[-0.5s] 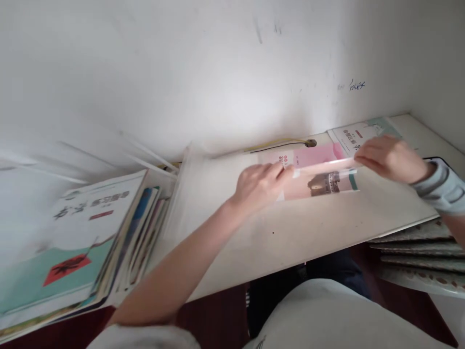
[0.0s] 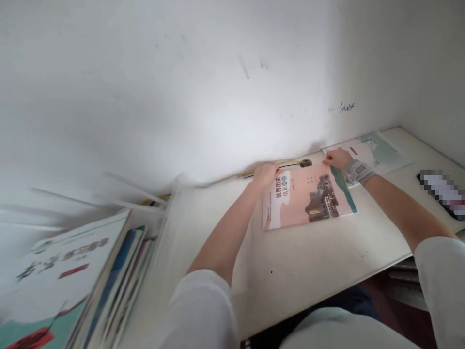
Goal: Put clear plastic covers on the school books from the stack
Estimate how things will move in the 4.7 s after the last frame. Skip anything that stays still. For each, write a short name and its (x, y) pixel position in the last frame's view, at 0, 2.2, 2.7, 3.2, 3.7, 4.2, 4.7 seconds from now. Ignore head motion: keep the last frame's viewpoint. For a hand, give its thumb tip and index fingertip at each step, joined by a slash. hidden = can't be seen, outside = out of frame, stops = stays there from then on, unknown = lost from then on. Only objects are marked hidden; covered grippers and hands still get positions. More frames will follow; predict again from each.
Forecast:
pink history book in clear cover: (308, 195) (372, 156) stops
clear plastic book cover: (200, 247) (200, 247) (200, 247) (200, 247) (212, 244) (195, 226) (269, 244)
left hand: (282, 169)/(278, 172) (347, 164)/(338, 158) (339, 167)/(331, 158) (319, 184)/(311, 170) (251, 243)/(254, 247) (190, 283)/(227, 235) (216, 265)/(213, 248)
right hand: (325, 161)/(329, 161) (387, 159)/(385, 159) (379, 165)/(379, 176) unknown

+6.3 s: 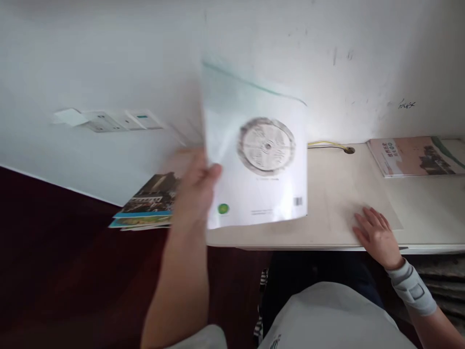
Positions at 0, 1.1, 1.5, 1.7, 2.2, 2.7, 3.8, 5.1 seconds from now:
white and green calligraphy book: (256, 155) (293, 195) (295, 193) (299, 193) (306, 192) (312, 191) (313, 194) (312, 196)
left hand: (221, 164)/(217, 148) (271, 203)/(264, 202) (273, 205)/(265, 187) (295, 208)/(281, 186) (349, 216)/(353, 209) (359, 221)/(364, 211) (336, 226)/(350, 216) (327, 221)/(337, 216)
right hand: (357, 229)/(355, 216) (356, 229)/(355, 217) (356, 229)/(355, 217) (357, 228)/(355, 216) (373, 216)/(369, 208) (374, 215)/(369, 204) (368, 218)/(364, 208) (347, 186)/(350, 175)

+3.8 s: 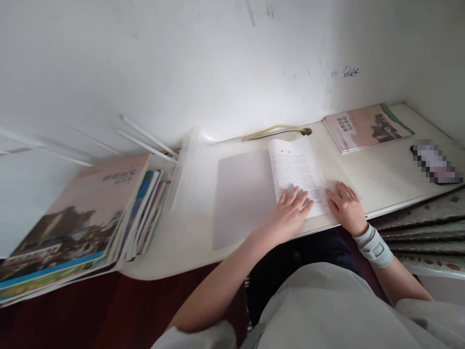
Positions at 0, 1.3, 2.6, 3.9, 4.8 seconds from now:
left hand: (300, 216)/(313, 203) (289, 215)/(299, 207) (288, 216)/(297, 219) (278, 220)/(292, 227) (303, 211)/(311, 215)
right hand: (331, 199)/(326, 190) (308, 171)/(311, 159) (320, 166)/(318, 164) (322, 164)/(320, 162) (324, 174)/(329, 161)

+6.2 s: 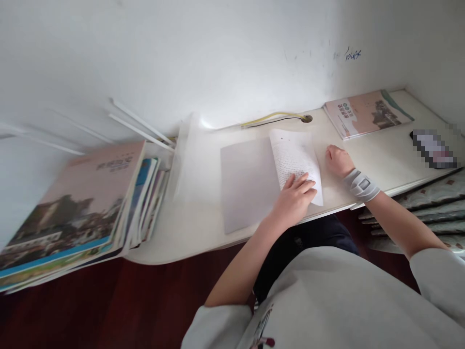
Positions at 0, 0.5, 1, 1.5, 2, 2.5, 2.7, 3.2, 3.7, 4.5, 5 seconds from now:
white and green calligraphy book: (276, 176) (281, 176) (280, 175) (282, 175) (282, 174) (286, 175) (286, 174) (286, 175) (291, 174) stops
left hand: (305, 193)/(315, 196) (318, 192)/(325, 193) (322, 192)/(328, 188) (329, 193)/(336, 187) (305, 198)/(317, 184) (315, 197)/(327, 186) (316, 201)/(325, 186) (306, 198)/(318, 184) (314, 197)/(323, 185) (301, 202)/(311, 183) (307, 205)/(307, 181)
right hand: (328, 151)/(325, 155) (329, 153)/(326, 156) (333, 170)/(330, 161) (350, 185)/(345, 176) (349, 184)/(346, 176) (346, 188)/(346, 176) (347, 188)/(347, 175) (344, 189)/(346, 174) (344, 189)/(347, 172) (344, 191)/(351, 171) (324, 208)/(318, 188)

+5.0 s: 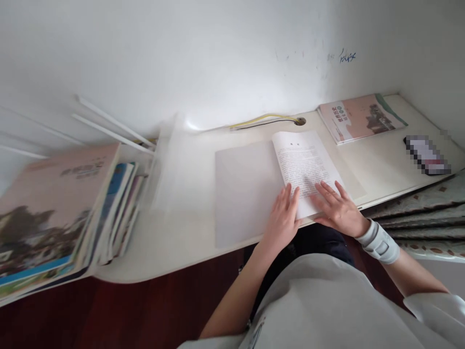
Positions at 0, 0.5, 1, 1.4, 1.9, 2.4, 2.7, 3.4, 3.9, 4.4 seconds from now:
clear plastic book cover: (279, 182) (279, 182) (279, 182) (279, 182) (279, 182) (279, 182) (279, 182) (279, 182) (279, 182) (279, 193)
left hand: (300, 214)/(299, 190) (226, 210)/(211, 196) (226, 209)/(203, 196) (224, 210)/(205, 197) (231, 208)/(224, 200) (218, 212)/(215, 204) (217, 213)/(214, 203) (216, 212)/(215, 204) (216, 208)/(210, 195) (212, 198)/(215, 198)
right hand: (317, 218)/(311, 197) (311, 217)/(298, 203) (312, 207)/(304, 196) (320, 203)/(312, 192) (323, 216)/(316, 198) (307, 224)/(299, 203) (308, 210)/(297, 200) (312, 206)/(305, 195) (303, 218)/(295, 201) (289, 215)/(284, 203)

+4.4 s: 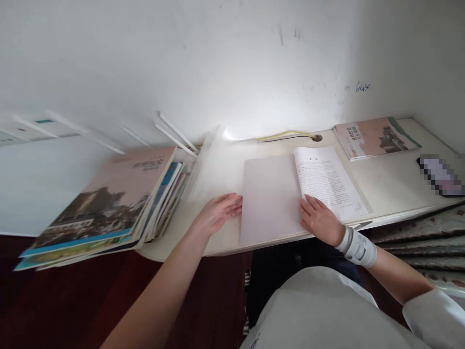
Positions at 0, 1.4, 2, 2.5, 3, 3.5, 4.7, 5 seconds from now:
clear plastic book cover: (296, 194) (328, 187) stops
white and green calligraphy book: (299, 192) (326, 187) stops
left hand: (239, 196)/(239, 197) (301, 204)/(292, 189) (302, 206)/(295, 190) (306, 210)/(299, 194) (306, 210)/(298, 194) (305, 205)/(300, 194) (308, 208)/(301, 194) (317, 203)/(313, 192)
right hand: (301, 220)/(298, 208) (349, 184)/(346, 175) (354, 184)/(350, 175) (362, 184)/(354, 177) (359, 193)/(356, 183) (366, 193)/(364, 186) (361, 187)/(357, 180) (356, 185)/(344, 175)

